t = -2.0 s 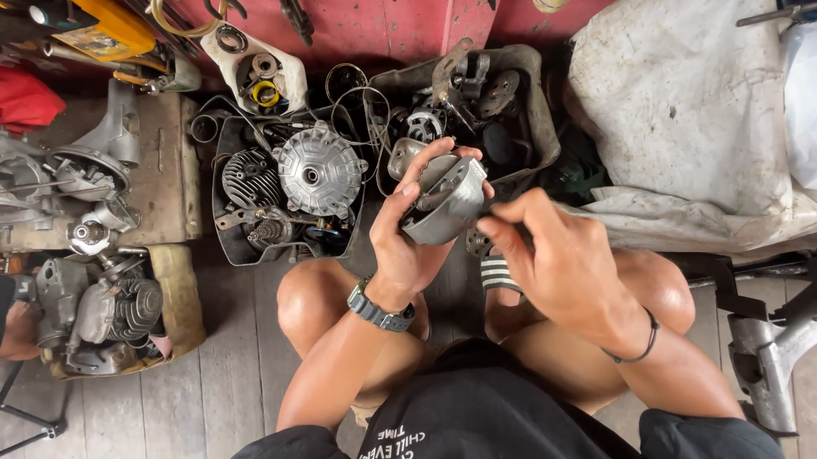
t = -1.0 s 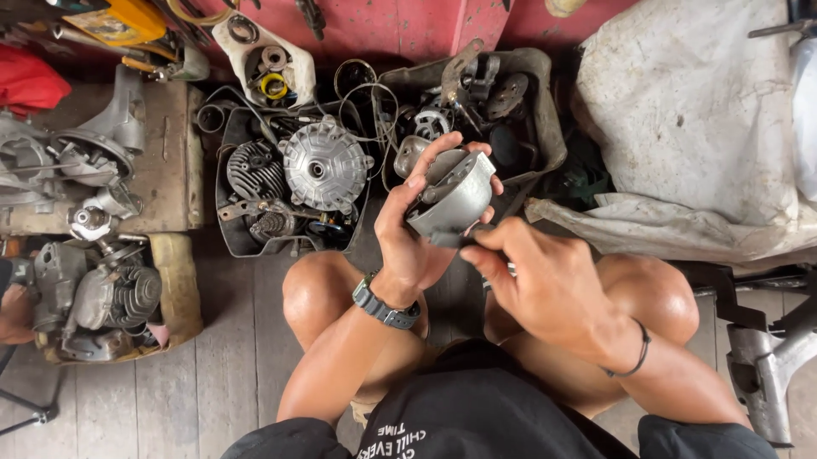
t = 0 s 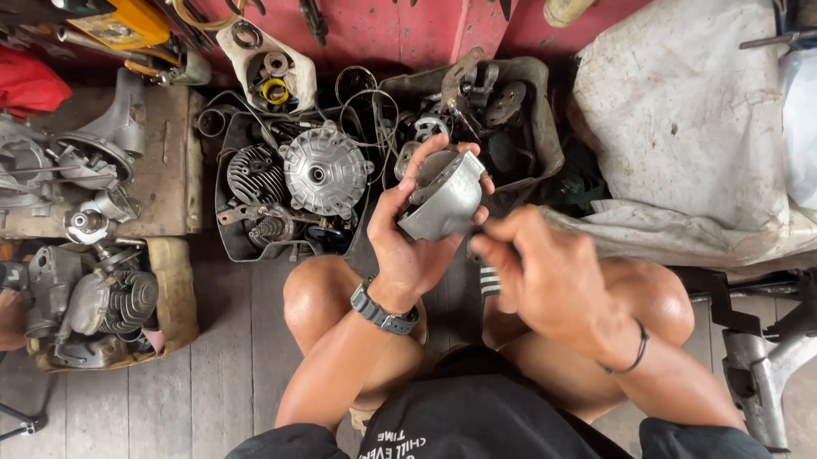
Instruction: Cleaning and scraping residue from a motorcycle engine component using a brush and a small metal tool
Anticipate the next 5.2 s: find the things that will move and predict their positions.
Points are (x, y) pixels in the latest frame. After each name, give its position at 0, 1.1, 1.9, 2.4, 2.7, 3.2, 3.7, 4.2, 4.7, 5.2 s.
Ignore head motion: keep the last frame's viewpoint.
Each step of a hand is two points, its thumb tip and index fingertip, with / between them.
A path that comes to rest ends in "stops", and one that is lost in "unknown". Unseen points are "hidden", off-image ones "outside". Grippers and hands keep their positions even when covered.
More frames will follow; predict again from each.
gray rounded metal engine housing: (442, 195) (448, 199) (447, 192) (436, 173) (431, 181) (448, 209) (526, 288) (549, 337) (528, 313) (488, 274)
dark long-handled brush: (475, 227) (497, 208) (517, 186) (506, 198) (498, 207) (489, 217) (562, 304) (604, 350) (583, 326) (543, 274)
left hand: (411, 186)/(447, 139) (412, 186)/(452, 139) (414, 179)/(448, 135) (394, 162)/(425, 114) (389, 170)/(420, 118) (413, 196)/(451, 146) (505, 267)/(550, 215) (538, 332)/(569, 244) (515, 299)/(556, 242) (466, 253)/(508, 206)
right hand: (482, 247)/(493, 237) (497, 234)/(506, 226) (497, 203)/(516, 162) unknown

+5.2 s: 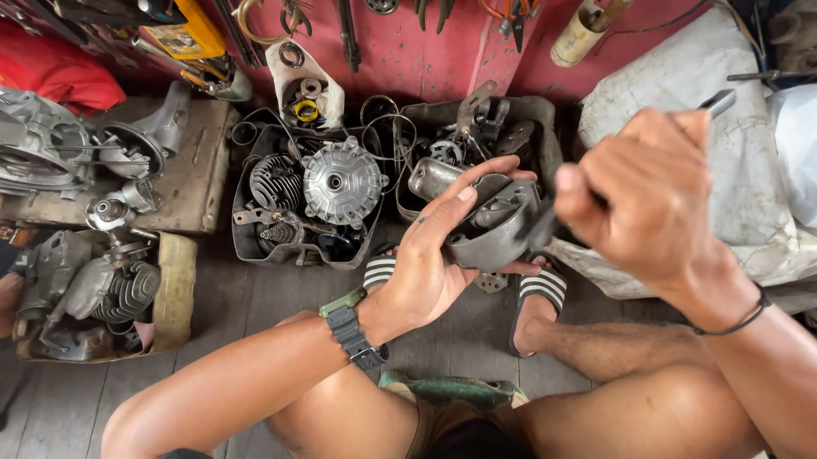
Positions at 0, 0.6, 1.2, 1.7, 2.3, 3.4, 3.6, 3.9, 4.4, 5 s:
gray rounded metal engine housing: (495, 226) (508, 221) (517, 225) (521, 226) (519, 221) (523, 222) stops
dark long-handled brush: (549, 222) (555, 224) (559, 245) (577, 224) (574, 223) (581, 219) (554, 265) (559, 255) (559, 259) (549, 263)
left hand: (475, 194)/(516, 165) (494, 196)/(527, 167) (509, 199)/(541, 172) (512, 197)/(544, 171) (510, 193)/(543, 169) (513, 195)/(546, 170) stops
right hand: (559, 182)/(604, 218) (567, 189)/(607, 228) (573, 205)/(615, 238) (591, 186)/(626, 229) (588, 190)/(622, 232) (595, 182)/(626, 227) (577, 211)/(614, 250) (583, 198)/(621, 238) (579, 206)/(614, 243) (574, 213)/(612, 251)

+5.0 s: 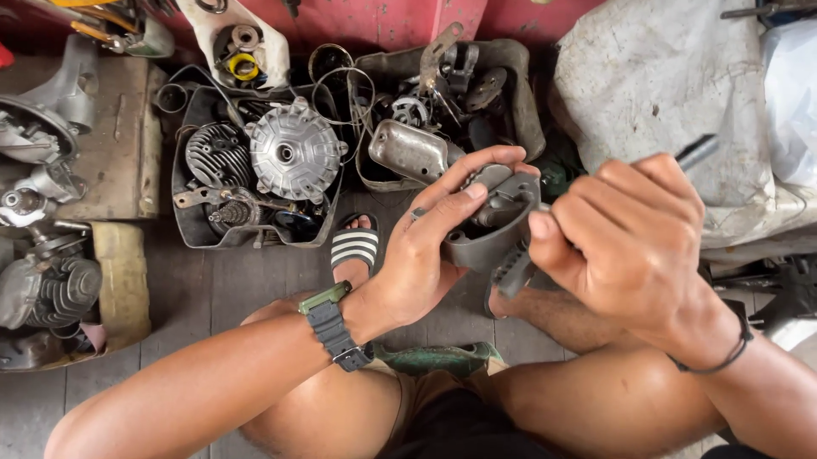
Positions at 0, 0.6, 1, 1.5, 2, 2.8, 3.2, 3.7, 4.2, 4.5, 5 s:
gray rounded metal engine housing: (494, 221) (486, 211) (484, 208) (485, 209) (486, 211) (487, 210) (482, 212) (482, 211) (472, 207) (469, 203) (474, 209)
dark long-handled brush: (518, 265) (516, 240) (530, 202) (523, 215) (504, 249) (501, 255) (520, 220) (501, 261) (508, 240) (508, 240) (531, 212)
left hand: (482, 190)/(518, 156) (478, 181)/(504, 152) (474, 178)/(498, 154) (474, 179)/(498, 154) (475, 177)/(499, 153) (477, 181)/(498, 155) (472, 179)/(494, 151) (471, 178)/(496, 152) (460, 172)/(485, 144) (454, 168)/(483, 140) (455, 177)/(489, 152)
right hand: (546, 212)/(588, 247) (543, 184)/(589, 228) (542, 171)/(589, 218) (543, 158)/(587, 208) (525, 192)/(574, 235) (517, 193)/(563, 236) (541, 164)/(583, 210) (517, 206)/(566, 247) (524, 183)/(571, 229) (524, 181)/(572, 226) (542, 176)/(591, 217)

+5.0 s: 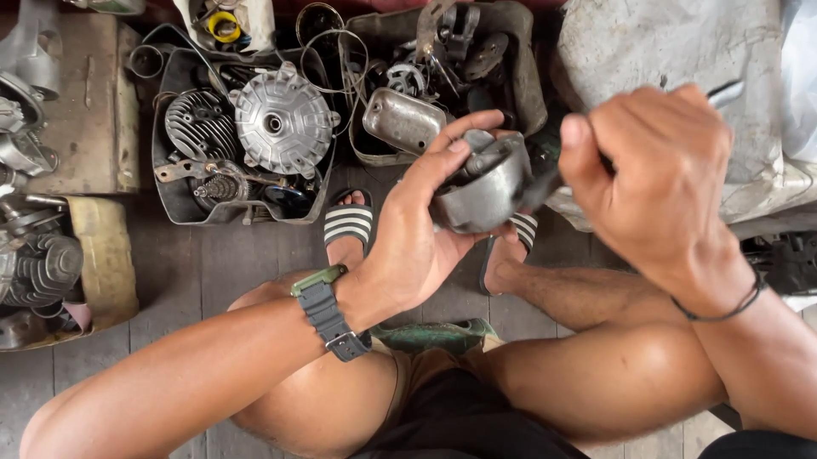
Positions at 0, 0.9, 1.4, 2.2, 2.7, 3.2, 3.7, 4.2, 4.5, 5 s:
gray rounded metal engine housing: (483, 184) (488, 186) (492, 189) (495, 200) (495, 193) (489, 194) (491, 198) (487, 189) (490, 192) (491, 201)
dark long-handled brush: (544, 187) (541, 202) (535, 214) (516, 258) (537, 213) (518, 241) (521, 243) (536, 207) (539, 207) (523, 244)
left hand: (464, 148)/(500, 121) (479, 150)/(510, 125) (480, 152)/(516, 125) (487, 165)/(520, 132) (485, 162)/(516, 130) (484, 158)/(513, 134) (483, 161)/(510, 137) (478, 155)/(502, 128) (483, 161)/(512, 122) (485, 167)/(518, 134)
right hand: (560, 147)/(607, 194) (552, 165)/(598, 209) (556, 154)/(604, 201) (534, 199)/(583, 234) (554, 171)/(604, 216) (538, 181)/(593, 222) (539, 175)/(592, 221) (553, 148)/(604, 196) (559, 147)/(611, 200) (539, 179)/(594, 223)

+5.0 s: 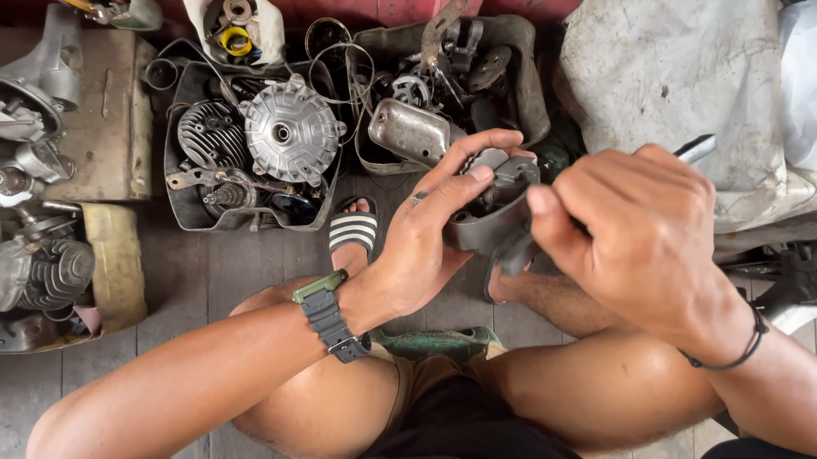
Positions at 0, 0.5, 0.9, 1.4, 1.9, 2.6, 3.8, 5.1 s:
dark long-handled brush: (523, 247) (543, 207) (540, 206) (514, 260) (543, 204) (539, 208) (512, 249) (513, 250)
right hand: (539, 183)/(594, 227) (559, 153)/(609, 203) (554, 158)/(608, 209) (527, 193)/(581, 236) (554, 156)/(606, 208) (545, 160)/(602, 211) (529, 188)/(585, 230) (523, 185)/(581, 229)

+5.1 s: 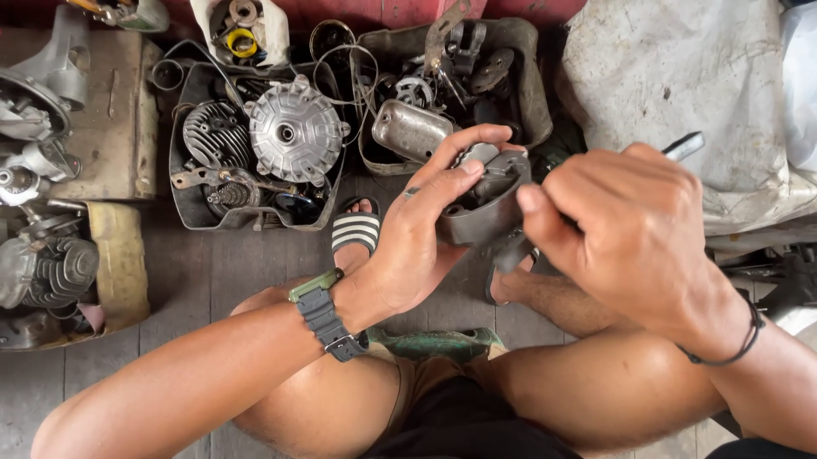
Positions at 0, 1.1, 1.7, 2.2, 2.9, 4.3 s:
dark long-handled brush: (517, 246) (511, 243) (514, 241) (522, 225) (527, 210) (525, 210)
left hand: (476, 165)/(508, 134) (471, 161)/(503, 130) (468, 164)/(502, 132) (468, 161)/(500, 131) (462, 158)/(495, 127) (459, 158)/(493, 129)
right hand: (527, 181)/(585, 225) (522, 177)/(580, 220) (523, 175)/(580, 218) (535, 159)/(593, 207) (538, 147)/(591, 195) (535, 145)/(588, 194)

